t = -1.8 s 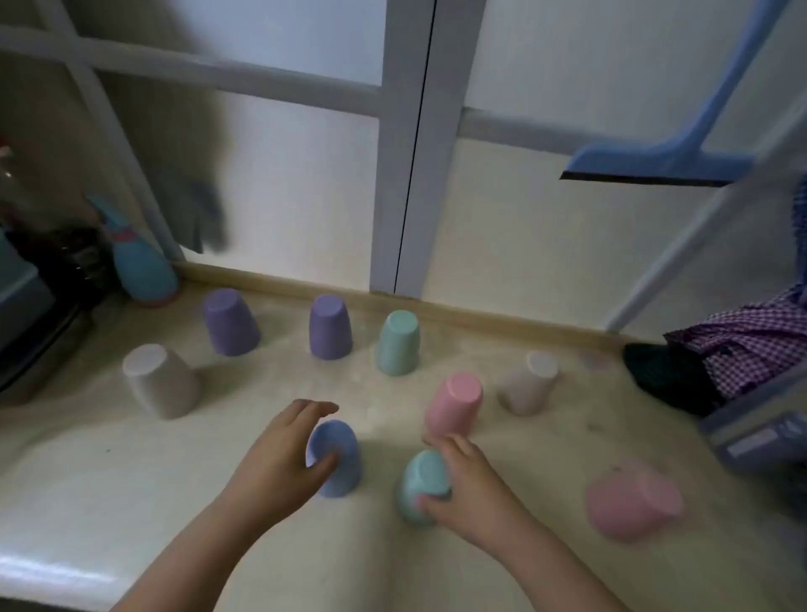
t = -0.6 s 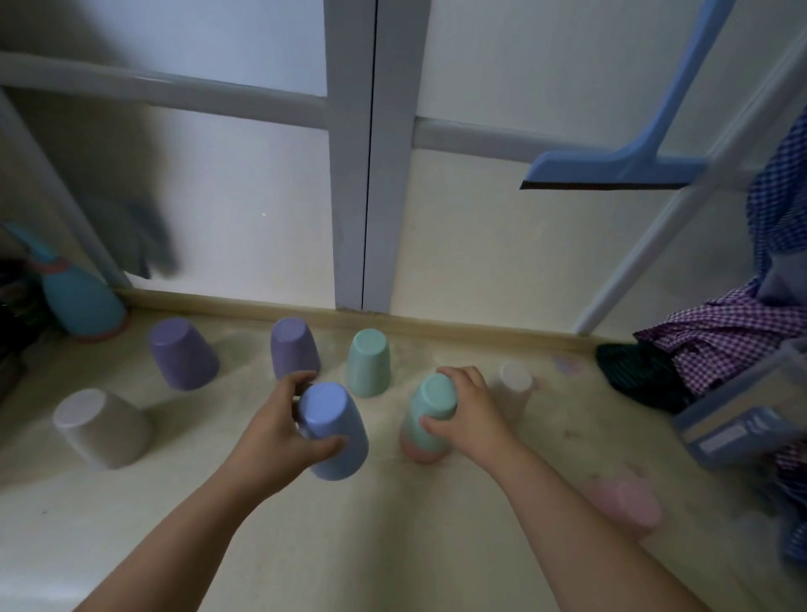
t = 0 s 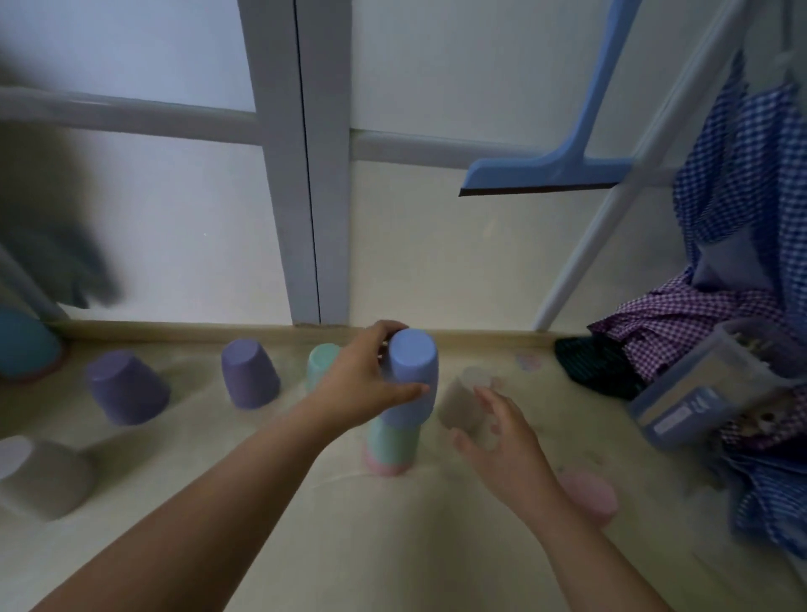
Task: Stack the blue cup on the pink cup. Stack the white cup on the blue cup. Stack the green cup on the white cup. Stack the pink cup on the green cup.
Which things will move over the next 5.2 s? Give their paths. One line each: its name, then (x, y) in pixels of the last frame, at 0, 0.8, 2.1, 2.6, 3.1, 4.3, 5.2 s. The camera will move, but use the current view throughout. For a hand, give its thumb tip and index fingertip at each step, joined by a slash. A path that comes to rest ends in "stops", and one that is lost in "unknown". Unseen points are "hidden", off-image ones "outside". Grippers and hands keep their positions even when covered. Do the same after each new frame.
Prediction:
blue plastic cup: (410, 376) (390, 428) stops
white plastic cup: (467, 399) (464, 399) (397, 390) (394, 420) stops
mint green plastic cup: (323, 365) (323, 365) (332, 374) (361, 272) (404, 366) (397, 406) (397, 406)
pink plastic cup: (589, 497) (589, 497) (589, 497) (589, 497) (589, 497) (407, 347) (410, 363)
left hand: (427, 388)/(414, 333) (309, 409)/(301, 378) (342, 382)/(323, 347) (374, 277)/(347, 209) (434, 385)/(411, 317) (230, 396)/(225, 365) (267, 373)/(232, 338)
right hand: (449, 432)/(470, 384) (456, 397)/(477, 362) (382, 409)/(396, 338) (396, 413)/(425, 337) (546, 458)/(575, 405) (384, 370)/(401, 285) (395, 400)/(445, 282)

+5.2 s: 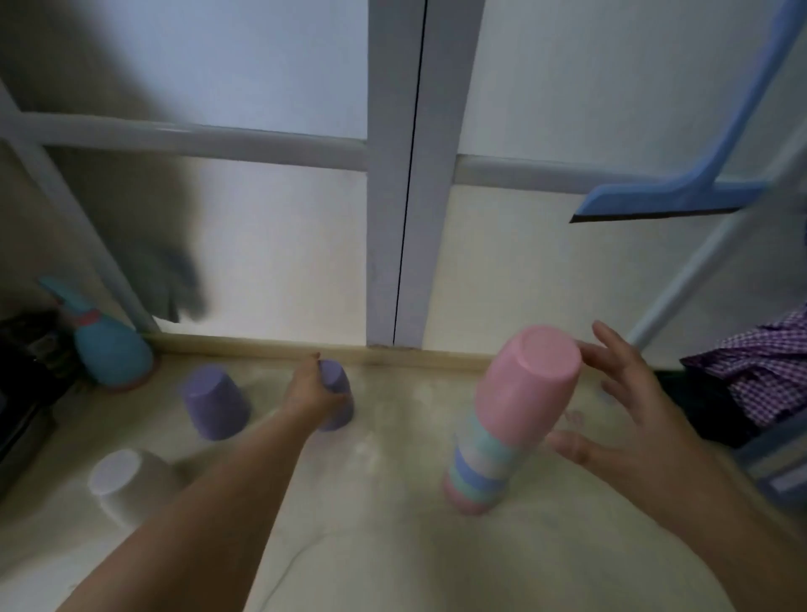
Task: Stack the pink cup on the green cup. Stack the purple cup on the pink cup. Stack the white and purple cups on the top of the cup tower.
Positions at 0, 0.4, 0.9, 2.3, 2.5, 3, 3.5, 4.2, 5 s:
purple plastic cup: (333, 394) (366, 302) (559, 324) (528, 383) stops
white plastic cup: (132, 486) (132, 486) (132, 486) (132, 486) (132, 486) (99, 483) (49, 483) (565, 191) (599, 326)
purple plastic cup: (216, 401) (216, 401) (216, 401) (216, 401) (216, 401) (216, 401) (191, 401) (766, 146) (800, 106)
left hand: (351, 395)/(316, 357) (390, 299)/(363, 246) (636, 331)/(627, 229) (96, 494)/(49, 451) (128, 494)/(80, 448) (98, 483)/(58, 451) (50, 488)/outside (646, 153)/(569, 57) (641, 307)/(583, 221)
right hand: (554, 454)/(590, 321) (632, 448)/(649, 323) (719, 443)/(720, 301) (210, 453)/(228, 380) (201, 440)/(223, 381) (190, 419)/(220, 355) (172, 408)/(191, 366) (798, 109)/outside outside

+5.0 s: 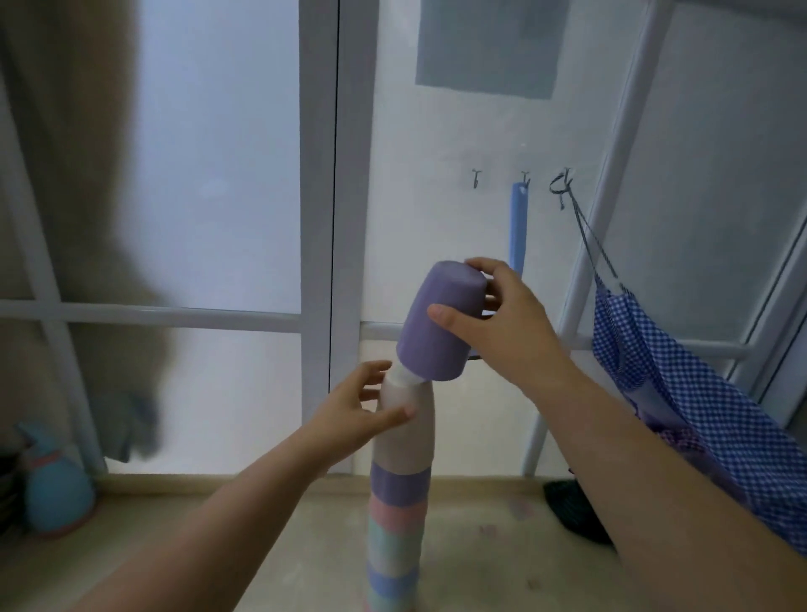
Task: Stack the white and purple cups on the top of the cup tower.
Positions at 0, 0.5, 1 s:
white plastic cup: (405, 421) (404, 454) (404, 454)
purple plastic cup: (441, 321) (407, 386) (411, 386)
left hand: (415, 408)/(397, 364) (344, 373)/(343, 355) (358, 356)/(356, 339)
right hand: (431, 306)/(464, 259) (390, 372)/(412, 323) (402, 376)/(425, 316)

